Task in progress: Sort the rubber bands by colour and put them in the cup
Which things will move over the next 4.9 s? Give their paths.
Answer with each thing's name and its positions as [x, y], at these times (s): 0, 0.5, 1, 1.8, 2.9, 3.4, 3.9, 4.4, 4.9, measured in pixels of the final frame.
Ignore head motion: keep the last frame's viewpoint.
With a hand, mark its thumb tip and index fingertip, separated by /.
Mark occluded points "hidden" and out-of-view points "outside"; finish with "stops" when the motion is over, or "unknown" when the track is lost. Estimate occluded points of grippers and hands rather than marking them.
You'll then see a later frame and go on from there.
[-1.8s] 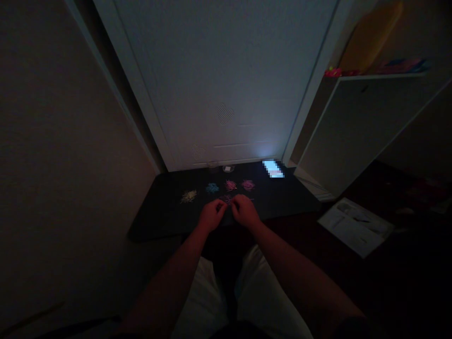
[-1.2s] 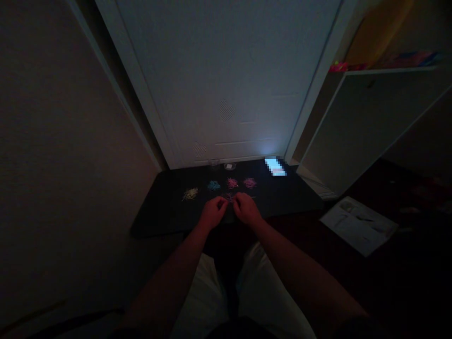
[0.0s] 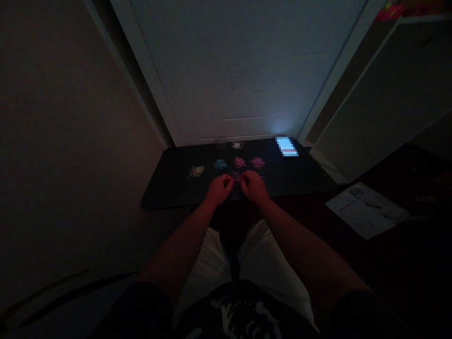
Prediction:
purple rubber band: [239, 179] [241, 177] [263, 164] hidden hidden hidden hidden hidden hidden
left hand: [234, 182]/[234, 183] [228, 177]/[227, 177] [214, 169]/[215, 170] [212, 170]/[214, 171] [234, 184]/[235, 183] [232, 181]/[233, 180] [234, 181]/[234, 182] stops
right hand: [242, 180]/[241, 180] [243, 179]/[241, 180] [263, 164]/[263, 164] [250, 185]/[252, 181] [241, 178]/[241, 181] [244, 180]/[241, 175] [236, 183]/[236, 183] stops

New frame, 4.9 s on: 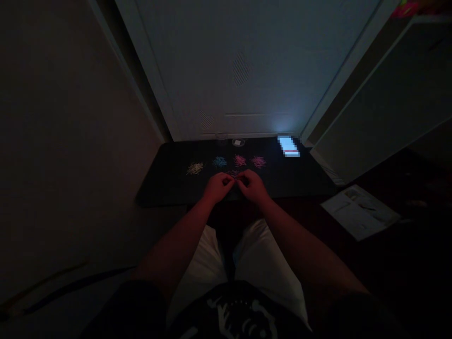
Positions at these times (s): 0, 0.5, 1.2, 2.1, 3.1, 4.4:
purple rubber band: [235, 178] [235, 179] [235, 178] [236, 178] [240, 177] [253, 169]
left hand: [234, 182]/[233, 182] [234, 182]/[233, 183] [234, 182]/[233, 183] [233, 183]/[232, 183] [233, 182]/[230, 182] [217, 182]/[218, 181]
right hand: [239, 181]/[237, 179] [238, 181]/[237, 181] [237, 181]/[236, 182] [239, 180]/[238, 180] [241, 178]/[241, 180] [252, 176]/[251, 172]

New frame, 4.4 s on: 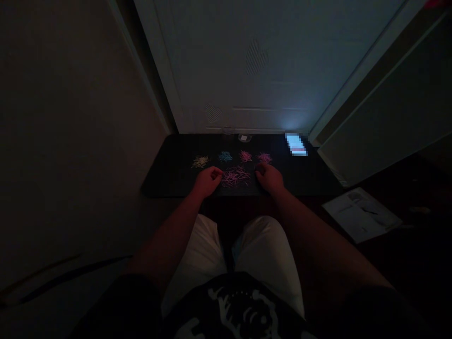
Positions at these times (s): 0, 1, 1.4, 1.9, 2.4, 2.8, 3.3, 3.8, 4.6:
left hand: [221, 177]/[222, 175] [219, 173]/[219, 171] [233, 178]/[233, 172] [233, 179]/[232, 178] stops
right hand: [256, 172]/[255, 168] [251, 168]/[249, 170] [237, 175]/[236, 176] [236, 178]/[234, 177] [239, 177]/[238, 177] [236, 178]/[236, 178] stops

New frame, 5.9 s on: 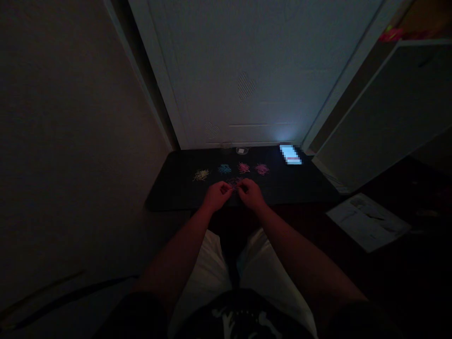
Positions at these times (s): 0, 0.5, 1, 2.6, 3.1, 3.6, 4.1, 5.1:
purple rubber band: [236, 186] [236, 186] [244, 182] [244, 181] [244, 181] [243, 182] [261, 172] hidden
right hand: [240, 189]/[237, 189] [240, 188]/[237, 189] [245, 182]/[244, 183] [245, 184]/[243, 185] [245, 184]/[243, 184] [244, 184]/[242, 185] [261, 176]/[259, 176] [255, 194]/[256, 191]

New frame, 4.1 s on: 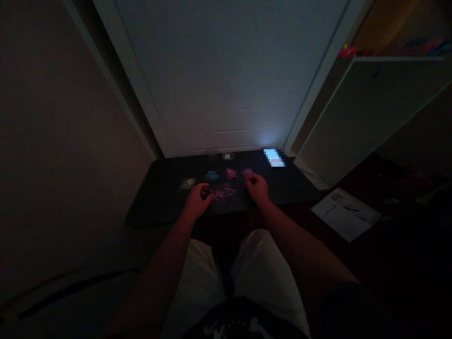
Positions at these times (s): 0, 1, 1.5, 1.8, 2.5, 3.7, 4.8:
left hand: [212, 195]/[209, 187] [209, 196]/[210, 192] [210, 197]/[211, 194] [218, 196]/[218, 191] [213, 189]/[213, 188] [222, 197]/[221, 196] [223, 196]/[222, 194]
right hand: [248, 181]/[246, 181] [243, 200]/[244, 196] [236, 198]/[237, 200] [229, 194]/[229, 196] [239, 184]/[236, 185] [229, 193]/[229, 195] [226, 195]/[226, 197]

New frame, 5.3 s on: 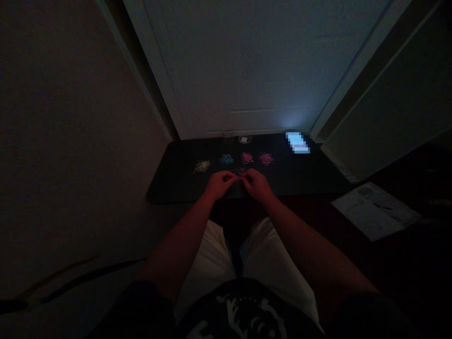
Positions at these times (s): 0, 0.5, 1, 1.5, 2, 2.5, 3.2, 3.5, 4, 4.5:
purple rubber band: [239, 176] [240, 177] [239, 176] [240, 175] [243, 174] [270, 162] hidden hidden hidden hidden
left hand: [236, 179]/[236, 179] [236, 179]/[235, 180] [235, 178]/[233, 180] [235, 178]/[233, 179] [234, 178]/[233, 179] [234, 178]/[233, 179] [233, 176]/[232, 178] [226, 170]/[226, 172] stops
right hand: [242, 179]/[241, 180] [242, 179]/[242, 181] [243, 178]/[242, 180] [242, 178]/[242, 180] [245, 175]/[244, 177] [271, 163]/[270, 164] [274, 161]/[272, 162] [268, 168]/[266, 170] [246, 179]/[245, 171] [249, 179]/[247, 174]

